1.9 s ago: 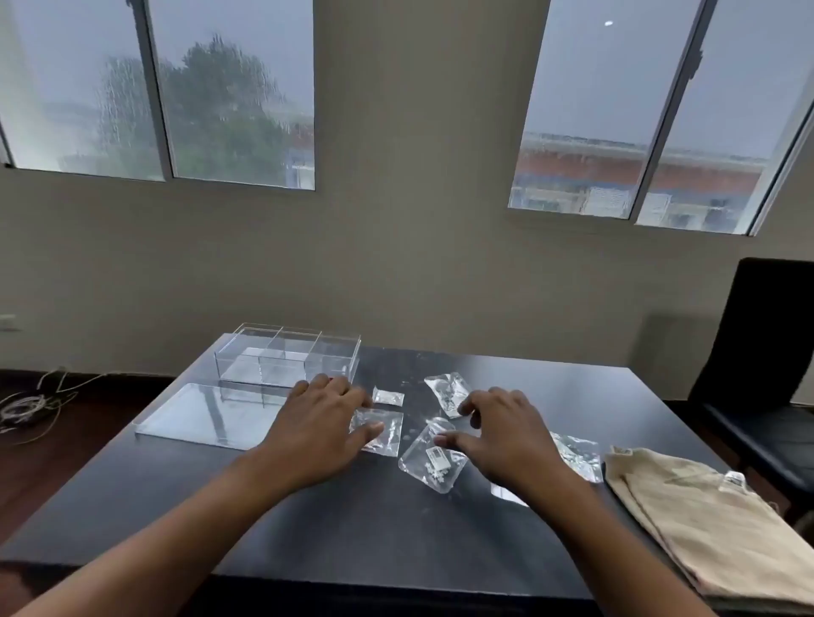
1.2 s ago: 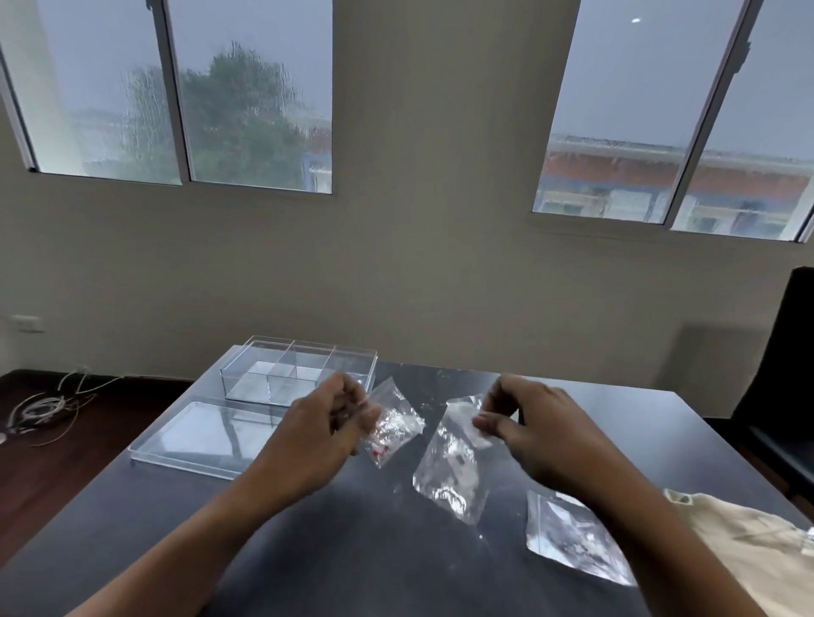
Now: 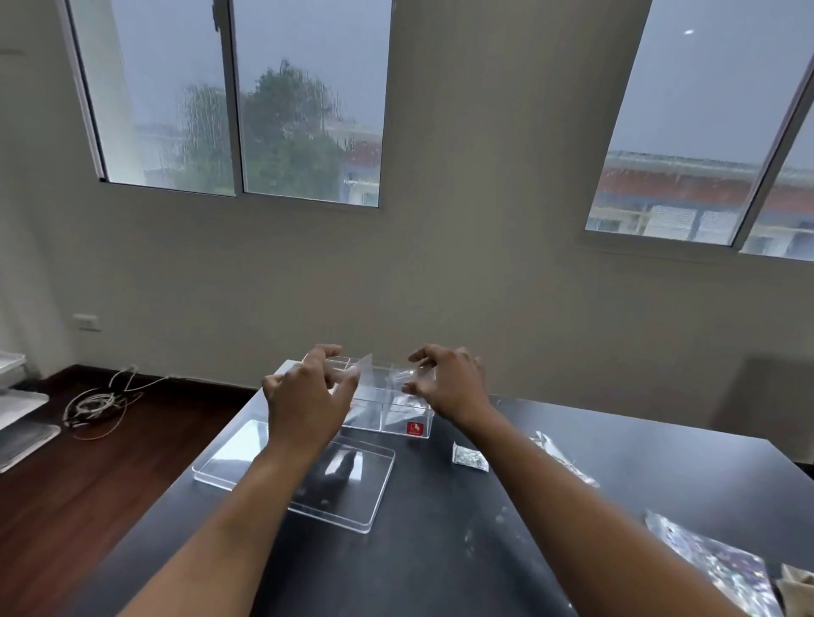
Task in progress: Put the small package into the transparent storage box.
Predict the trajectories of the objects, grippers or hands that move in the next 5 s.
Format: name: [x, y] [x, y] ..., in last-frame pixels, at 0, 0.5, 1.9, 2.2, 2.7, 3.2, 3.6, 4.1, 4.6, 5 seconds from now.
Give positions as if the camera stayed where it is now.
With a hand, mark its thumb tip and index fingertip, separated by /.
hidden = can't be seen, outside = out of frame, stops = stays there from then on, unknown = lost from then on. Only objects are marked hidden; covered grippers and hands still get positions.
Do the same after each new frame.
small clear packet with red pieces: [357, 388] [365, 405] stops
tiny white packet: [469, 458] [469, 458] [479, 466] [475, 461] [437, 381] [363, 354] [360, 378] hidden hidden hidden
clear packet with small charms: [560, 457] [560, 457] [546, 460] [537, 440] [544, 392] [468, 371] [413, 362] [405, 382] [408, 395] [411, 396]
left hand: [355, 365]/[340, 350] [342, 362]/[341, 349] [473, 464]/[472, 459] [464, 462]/[478, 456] [428, 383]/[445, 369] [360, 351]/[347, 311] [362, 364]/[365, 359] [372, 368]/[365, 361] [360, 375]/[349, 400] [366, 365]/[369, 385]
right hand: [402, 384]/[410, 361] [402, 391]/[412, 380] [528, 465]/[545, 430] [531, 444]/[537, 404] [543, 394]/[543, 388] [475, 391]/[487, 381] [426, 356]/[428, 354] [414, 382]/[415, 374] [404, 376]/[400, 354] [440, 372]/[400, 384]

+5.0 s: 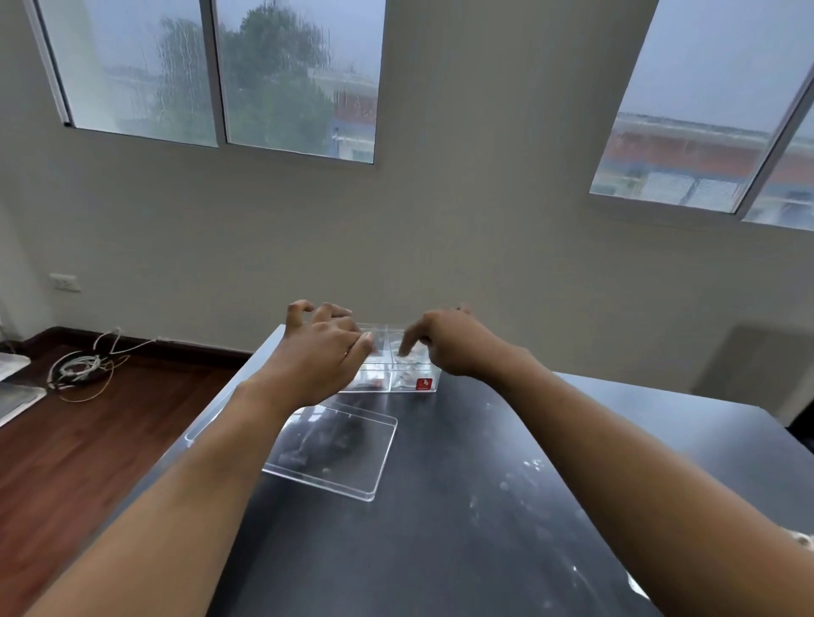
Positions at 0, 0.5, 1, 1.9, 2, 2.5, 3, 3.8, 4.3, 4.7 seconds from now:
clear zip bag with pale pieces: [637, 586] [637, 586] [685, 578] [470, 396] [433, 379] [318, 339] [308, 343] [311, 350] [320, 371] [308, 361]
clear zip bag with glittery pieces: [782, 556] [782, 556] [750, 549] [583, 370] [531, 353] [366, 321] [323, 323] [320, 338] [319, 344] [313, 348]
left hand: [367, 331]/[370, 351] [552, 431]/[535, 436] [703, 591]/[636, 511] [467, 362]/[463, 360] [438, 347]/[415, 348] [320, 304]/[309, 306] [297, 298]/[290, 322] [322, 348]/[308, 375] [322, 357]/[312, 371] [313, 364]/[315, 346]
right hand: [444, 339]/[402, 351] [644, 429]/[605, 409] [705, 530]/[697, 474] [563, 371]/[572, 372] [520, 355]/[529, 357] [388, 314]/[386, 330] [344, 325]/[351, 336] [329, 336]/[335, 331] [330, 337]/[321, 341] [367, 392]/[356, 379]

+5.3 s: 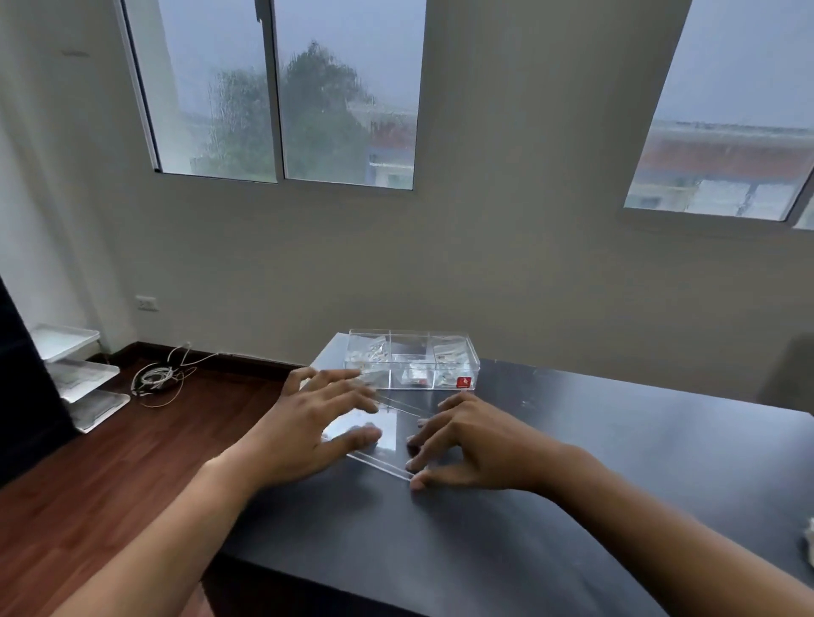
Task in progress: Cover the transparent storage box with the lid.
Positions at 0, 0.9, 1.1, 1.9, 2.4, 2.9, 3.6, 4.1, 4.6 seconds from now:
transparent box lid: [375, 433] [401, 355] [399, 343] [408, 340] [402, 344] [398, 349] [395, 352] [395, 351] [406, 355]
left hand: [373, 429]/[374, 409] [385, 360]/[383, 331] [393, 330]/[382, 286] [353, 332]/[351, 327] [344, 332]/[347, 330] [342, 336]/[347, 334] [338, 340]/[342, 334] [339, 340]/[343, 335] [370, 337]/[376, 332]
right hand: [410, 480]/[405, 467] [462, 382]/[429, 322] [456, 372]/[432, 295] [442, 371]/[428, 322] [429, 373]/[423, 326] [428, 381]/[425, 336] [417, 384]/[418, 335] [412, 384]/[416, 337] [454, 380]/[467, 331]

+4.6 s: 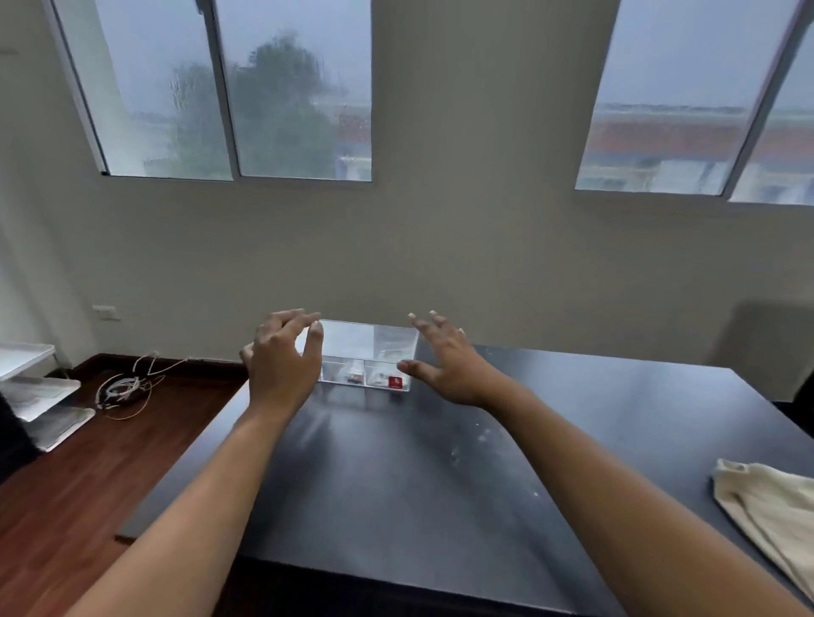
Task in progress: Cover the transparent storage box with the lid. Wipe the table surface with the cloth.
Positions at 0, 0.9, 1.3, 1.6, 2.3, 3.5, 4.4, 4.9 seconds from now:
beige cloth: hidden outside outside [779, 506] [573, 485] [526, 391] [575, 482] outside
left hand: [316, 326]/[323, 321] outside/[735, 467] outside/[798, 498] [750, 454]/[725, 433] [461, 447]/[449, 419] [443, 454]/[450, 423] [490, 462]/[499, 442] [609, 503]/[604, 469]
right hand: [400, 362]/[413, 314] [805, 507]/outside outside [762, 451]/[790, 447] [555, 496]/[535, 465] [490, 400]/[488, 369] [537, 503]/[522, 445] [743, 498]/[739, 460]

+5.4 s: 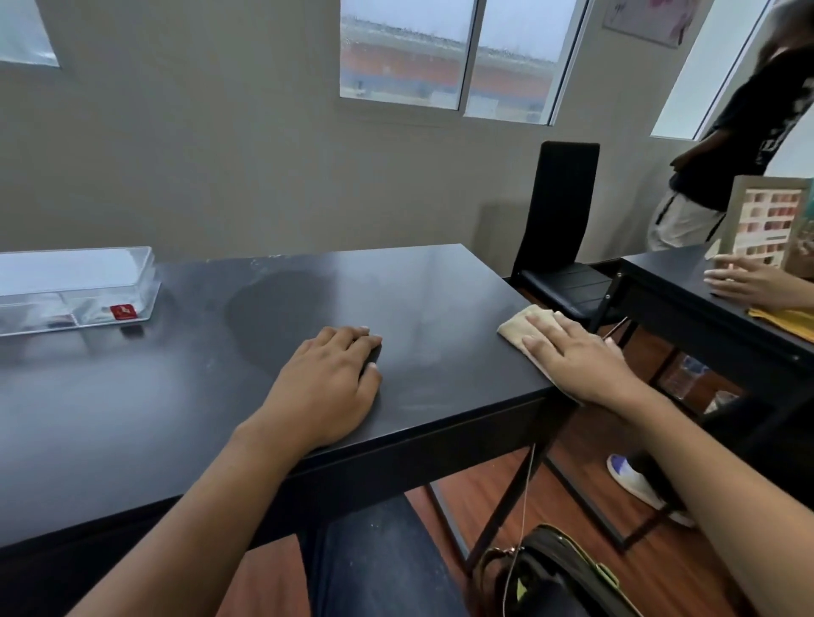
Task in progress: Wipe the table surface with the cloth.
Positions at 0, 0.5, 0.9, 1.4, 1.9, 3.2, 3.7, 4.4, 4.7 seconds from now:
beige cloth: [549, 343] [461, 351] [367, 317] [384, 350] [307, 370] [262, 323] [236, 273] [245, 437] [372, 342]
left hand: [375, 360]/[379, 333] [315, 364]/[322, 336] [222, 374]/[220, 336] [209, 383]/[215, 339] [196, 378]/[194, 336] [187, 378]/[189, 340] [182, 372]/[191, 336] [124, 402]/[168, 377] [161, 394]/[199, 364]
right hand: [529, 336]/[531, 314] [426, 355]/[419, 319] [329, 324]/[329, 293] [357, 359]/[336, 328] [281, 398]/[256, 353] [232, 329]/[210, 305] [198, 270]/[201, 252] [193, 461]/[163, 408] [330, 343]/[319, 313]

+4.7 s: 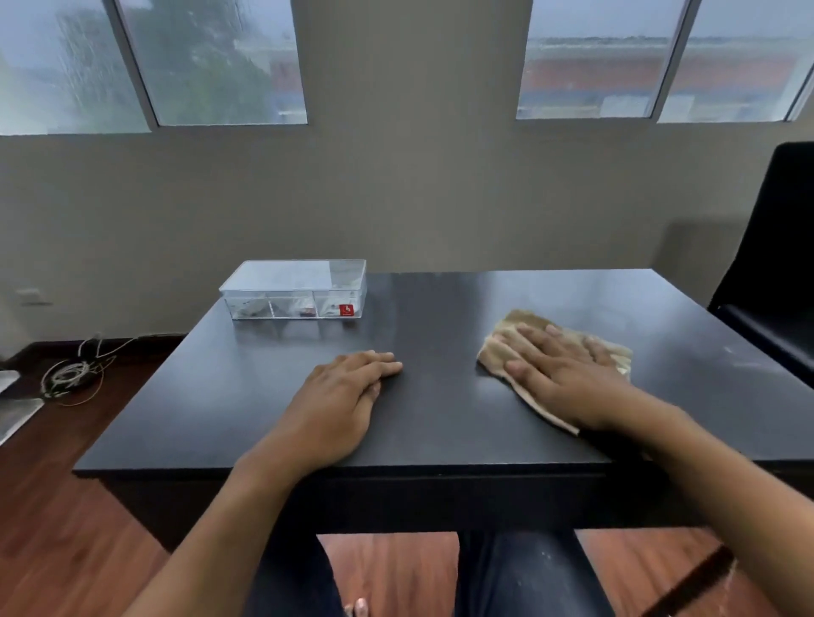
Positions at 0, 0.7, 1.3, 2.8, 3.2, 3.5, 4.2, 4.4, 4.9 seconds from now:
beige cloth: [553, 365] [732, 368] [683, 332] [660, 303] [657, 366] [542, 333] [496, 341] [448, 380] [311, 408]
left hand: [376, 380]/[401, 361] [497, 343]/[503, 324] [499, 325]/[509, 308] [479, 315]/[483, 308] [463, 312]/[469, 306] [440, 310]/[443, 303] [388, 358]/[400, 348] [340, 372]/[355, 363] [239, 383]/[262, 371]
right hand: [512, 360]/[500, 330] [668, 347]/[679, 326] [632, 317]/[643, 300] [615, 286]/[638, 278] [610, 368]/[606, 331] [506, 337]/[499, 310] [464, 351]/[453, 320] [416, 399]/[402, 353] [248, 437]/[255, 384]

